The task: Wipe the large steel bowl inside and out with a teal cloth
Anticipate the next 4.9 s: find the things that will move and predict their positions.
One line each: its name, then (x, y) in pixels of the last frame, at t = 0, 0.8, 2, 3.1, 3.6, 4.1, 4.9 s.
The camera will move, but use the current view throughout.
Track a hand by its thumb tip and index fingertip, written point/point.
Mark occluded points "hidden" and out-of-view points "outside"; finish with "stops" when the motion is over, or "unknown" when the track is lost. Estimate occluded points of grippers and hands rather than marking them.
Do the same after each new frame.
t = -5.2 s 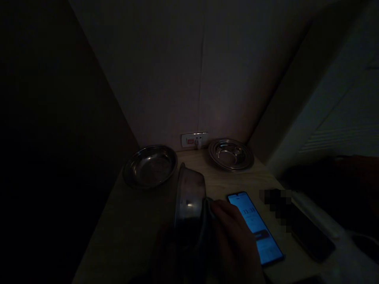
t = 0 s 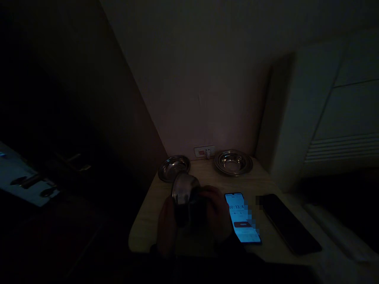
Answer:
large deep steel bowl: (185, 199) (178, 200) (186, 193) (186, 196) (186, 195) (191, 200) (192, 202)
teal cloth: (197, 205) (197, 201) (193, 200) (194, 201) (195, 197) (193, 192) (193, 192)
left hand: (172, 196)/(180, 201) (167, 203)/(173, 201) (171, 190)/(176, 194) (171, 205)/(172, 203) (180, 205)/(179, 200) (182, 211)/(179, 204) (184, 216)/(182, 206)
right hand: (207, 198)/(199, 195) (200, 206)/(204, 193) (197, 210)/(192, 195) (189, 215)/(183, 202) (189, 213)/(183, 202) (197, 202)/(190, 192) (195, 200)/(188, 190)

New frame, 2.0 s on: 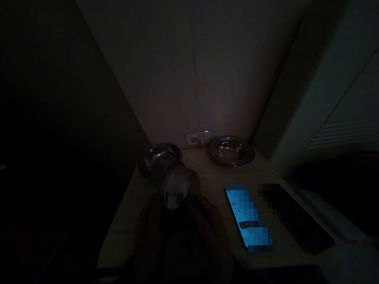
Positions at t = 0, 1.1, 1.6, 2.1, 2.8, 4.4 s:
large deep steel bowl: (179, 196) (178, 196) (179, 196) (186, 203) (189, 206) (178, 208)
teal cloth: (193, 208) (193, 208) (195, 204) (192, 197) (192, 198) (178, 189)
left hand: (158, 195)/(166, 198) (159, 211)/(159, 207) (171, 212)/(170, 203) (175, 221)/(171, 209) (179, 229)/(175, 214) (168, 226)/(162, 212)
right hand: (198, 222)/(191, 202) (188, 230)/(178, 212) (190, 230)/(178, 213) (200, 212)/(188, 196) (197, 210)/(186, 195) (180, 185)/(171, 180)

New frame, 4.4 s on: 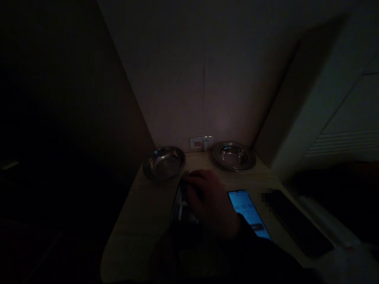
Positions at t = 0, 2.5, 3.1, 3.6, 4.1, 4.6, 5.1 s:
large deep steel bowl: (185, 209) (194, 202) (198, 197) (200, 200) (193, 187) stops
teal cloth: (187, 189) (224, 197) (230, 197) (229, 195) (220, 193) (205, 182) (197, 179)
left hand: (175, 226)/(169, 212) (162, 188)/(169, 188) (172, 178)/(172, 171) (186, 175)/(186, 177) (176, 183)/(179, 187) (180, 191)/(186, 197) (182, 190)/(187, 202)
right hand: (189, 186)/(181, 181) (225, 189)/(222, 185) (229, 193)/(228, 189) (230, 189)/(229, 186) (229, 186)/(231, 181) (201, 200)/(195, 187) (200, 188)/(193, 179)

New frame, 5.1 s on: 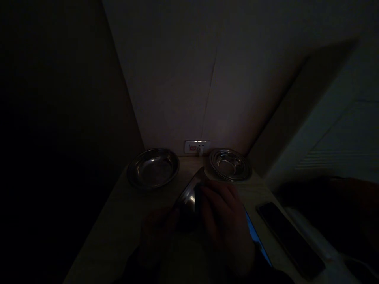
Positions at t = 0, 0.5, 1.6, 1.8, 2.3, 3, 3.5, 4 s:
large deep steel bowl: (191, 201) (192, 202) (179, 218) (180, 218) (177, 217) (179, 216) stops
teal cloth: (200, 197) (209, 191) (204, 218) (204, 217) (197, 212) (201, 221) (197, 215) (203, 224)
left hand: (178, 209)/(183, 224) (176, 209)/(181, 225) (157, 204)/(168, 199) (158, 207)/(163, 202) (157, 204)/(164, 204) (158, 205)/(161, 202) (159, 208)/(162, 206) (159, 207)/(163, 205)
right hand: (204, 209)/(195, 197) (201, 208)/(192, 197) (196, 245)/(190, 234) (195, 249)/(188, 238) (181, 235)/(173, 225) (182, 250)/(174, 241) (176, 247)/(168, 239) (181, 252)/(173, 243)

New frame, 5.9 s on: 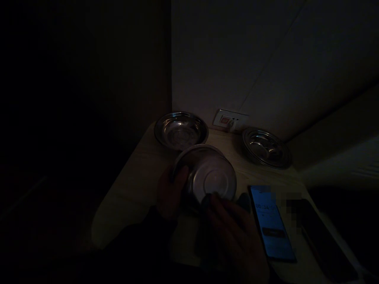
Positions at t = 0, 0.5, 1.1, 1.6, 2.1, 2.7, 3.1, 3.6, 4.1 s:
teal cloth: (222, 208) (226, 206) (234, 199) (239, 201) (237, 183) (227, 185) (238, 189) (240, 208) (235, 184)
right hand: (214, 222)/(204, 206) (213, 215)/(200, 200) (208, 210)/(195, 195) (209, 211)/(195, 195) (208, 201)/(196, 186) (212, 196)/(204, 180) (212, 198)/(202, 181) (191, 205)/(180, 191) (195, 188)/(187, 178)

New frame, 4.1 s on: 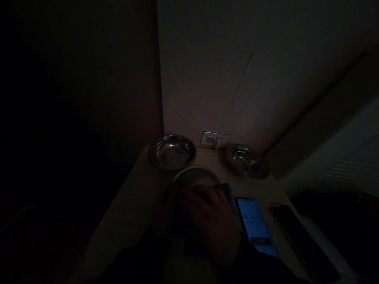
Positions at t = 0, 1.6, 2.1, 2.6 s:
teal cloth: (218, 197) (219, 215) (220, 213) (215, 225)
right hand: (186, 204)/(179, 195) (200, 211)/(194, 201) (195, 216)/(189, 206) (203, 222)/(196, 213)

